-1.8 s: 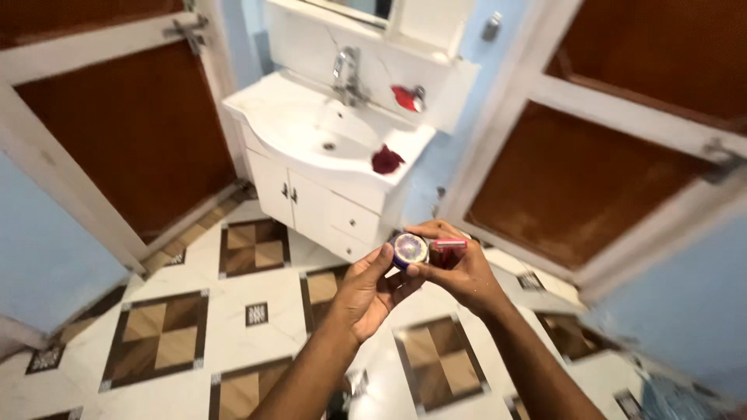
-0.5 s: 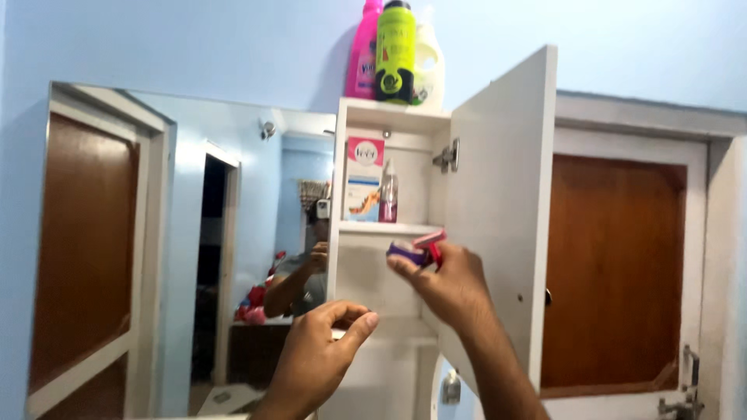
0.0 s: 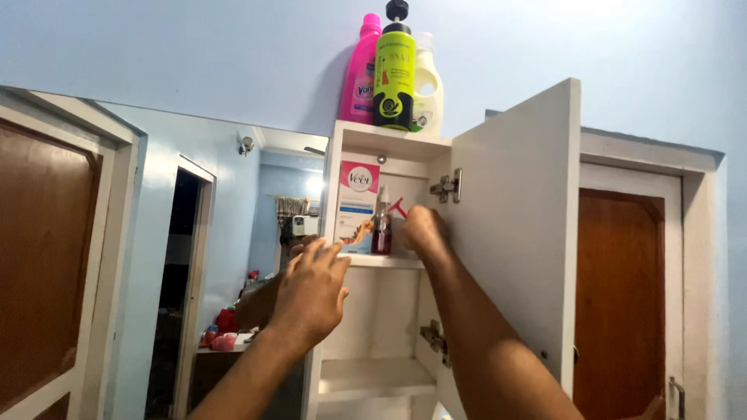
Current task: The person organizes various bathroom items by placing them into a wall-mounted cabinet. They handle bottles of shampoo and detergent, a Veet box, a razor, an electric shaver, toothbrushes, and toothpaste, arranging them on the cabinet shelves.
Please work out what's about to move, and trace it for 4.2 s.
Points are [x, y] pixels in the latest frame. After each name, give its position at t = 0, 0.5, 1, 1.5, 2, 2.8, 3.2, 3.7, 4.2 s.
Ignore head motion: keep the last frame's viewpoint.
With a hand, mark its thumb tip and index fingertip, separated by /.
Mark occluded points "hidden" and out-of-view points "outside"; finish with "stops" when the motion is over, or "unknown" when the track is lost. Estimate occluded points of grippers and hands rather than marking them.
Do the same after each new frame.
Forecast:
small round purple jar: [412, 265] [402, 253] [402, 249] [408, 253] [413, 251] [399, 251] [395, 246] [397, 247] [402, 253]
pink razor: [399, 210] [401, 218] [410, 206] [409, 218] [402, 222] [406, 216] [401, 215] [399, 220] [397, 226]
left hand: [349, 291]/[349, 254] [368, 294]/[355, 251] [371, 288]/[355, 256] [371, 288]/[359, 252] [369, 289]/[364, 251] [371, 290]/[364, 257] stops
right hand: [407, 232]/[412, 230] [392, 254]/[409, 248] [398, 215]/[407, 224] [405, 247]/[424, 236] [405, 256]/[425, 244] [411, 245]/[418, 242] [393, 243]/[401, 236] [397, 254]/[403, 243] [389, 251]/[406, 250]

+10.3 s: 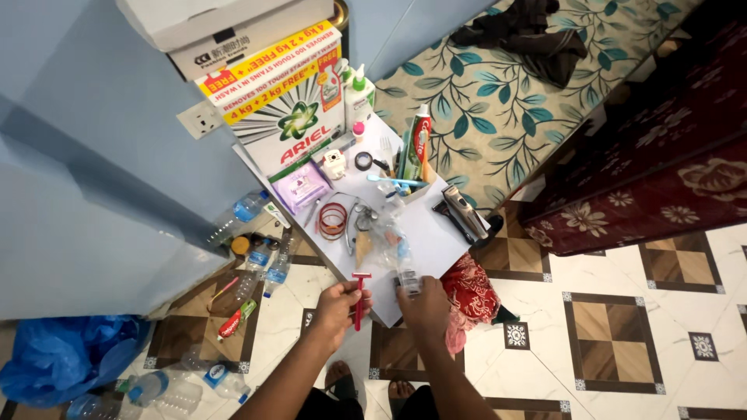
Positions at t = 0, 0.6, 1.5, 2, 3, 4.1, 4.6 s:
pink razor: [360, 300] [357, 303] [381, 298] [366, 287] [372, 345] [393, 332] [403, 306]
clear plastic case: [409, 281] [413, 290] [409, 288] [390, 297] [386, 320] [398, 304] [404, 279]
black razor: [451, 219] [451, 219] [451, 219] [451, 219] [451, 219] [451, 219] [446, 241]
left hand: [359, 291]/[362, 287] [364, 292]/[366, 288] [388, 277]/[393, 280] [371, 281]/[397, 284] [376, 292]/[392, 303] [399, 292]/[405, 289] [403, 268]/[406, 264]
right hand: [400, 290]/[420, 283] [403, 296]/[417, 294] [393, 310]/[406, 297] [371, 319]/[408, 314] [386, 358]/[395, 286] [432, 291]/[435, 265] [438, 275]/[458, 248]

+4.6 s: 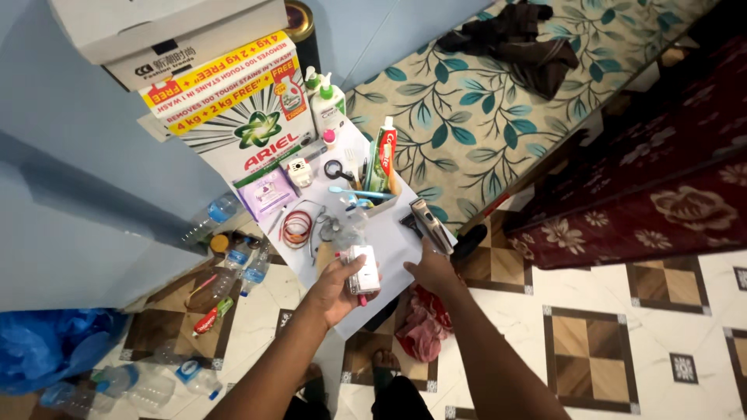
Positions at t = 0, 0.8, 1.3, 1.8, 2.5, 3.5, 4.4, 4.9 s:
pink razor: [361, 297] [363, 295] [361, 289] [356, 298] [267, 408] hidden hidden hidden
clear plastic case: [363, 270] [362, 267] [358, 263] [353, 270] [254, 370] hidden hidden hidden
black razor: [416, 230] [418, 242] [432, 212] [433, 211] [313, 364] hidden hidden hidden
gold electric trimmer: [431, 226] [431, 226] [420, 214] [422, 212] [281, 371] hidden hidden hidden
left hand: [361, 257]/[367, 254] [362, 258]/[365, 250] [355, 253]/[361, 248] [352, 260]/[356, 252] [239, 364]/[252, 341] unknown
right hand: [408, 266]/[429, 238] [422, 241]/[419, 243] [428, 231]/[444, 220] [426, 229]/[445, 222] [325, 338]/[335, 316] unknown

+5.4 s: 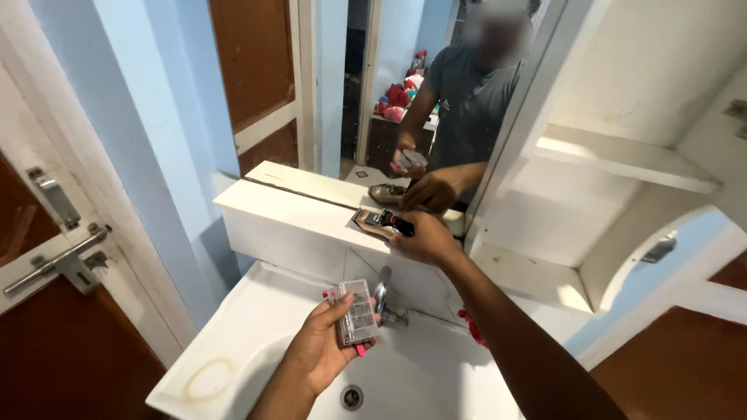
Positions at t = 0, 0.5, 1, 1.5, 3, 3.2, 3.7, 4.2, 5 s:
pink razor: [358, 348] [361, 316] [364, 320] [409, 310] [491, 292] [466, 285] [462, 285] [483, 261] [641, 146]
clear plastic case: [356, 312] [357, 276] [358, 278] [392, 260] [599, 102] [580, 114] [578, 106] [589, 102] [589, 102]
black razor: [398, 223] [406, 213] [405, 224] hidden [455, 224] stops
left hand: [348, 296]/[359, 293] [354, 265]/[365, 268] [353, 262]/[376, 270] [391, 249]/[420, 255] [484, 256]/[510, 261] [463, 260]/[487, 264] [460, 260]/[483, 264] [483, 223]/[509, 234] [584, 187]/[585, 192]
right hand: [393, 243]/[400, 228] [421, 229]/[425, 225] [427, 236]/[425, 226] [399, 304]/[400, 218] [583, 159]/[579, 97] [568, 156]/[565, 100] [572, 149]/[588, 87] [583, 119]/[619, 84] [640, 150]/[635, 150]

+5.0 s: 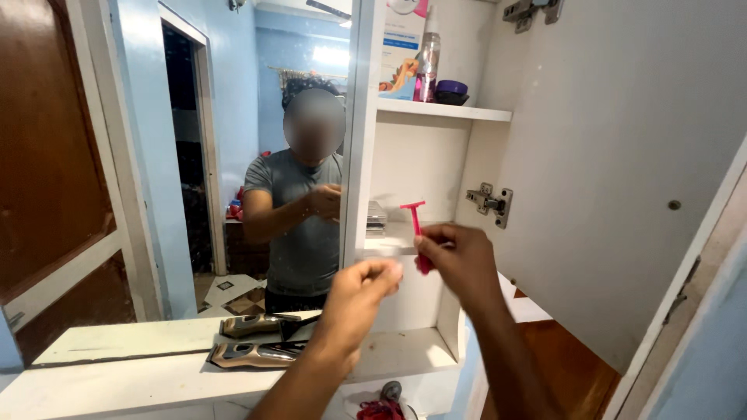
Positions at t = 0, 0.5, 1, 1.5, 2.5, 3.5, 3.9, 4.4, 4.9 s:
pink razor: [418, 236] [401, 230] [397, 237] stops
black razor: [296, 349] [296, 349] [296, 349] [359, 285] [423, 220] [400, 223] [409, 222] [419, 235] [419, 235]
gold electric trimmer: [252, 356] [252, 356] [252, 356] [269, 352] [267, 357] [308, 346] [345, 334] [386, 304] [439, 209]
left hand: [395, 271]/[399, 272] [335, 362]/[333, 367] [325, 375]/[322, 380] [256, 370]/[259, 343] [231, 363]/[252, 346] [262, 356]/[294, 333] [299, 345]/[331, 316] [351, 312]/[377, 274] [362, 341]/[372, 312]
right hand: [418, 238]/[417, 237] [398, 224]/[399, 223] [398, 222]/[397, 215] [305, 327]/[302, 323] [428, 225]/[434, 213] [404, 228]/[409, 227] [411, 229]/[413, 227] [379, 327]/[385, 293] [438, 218]/[460, 217]

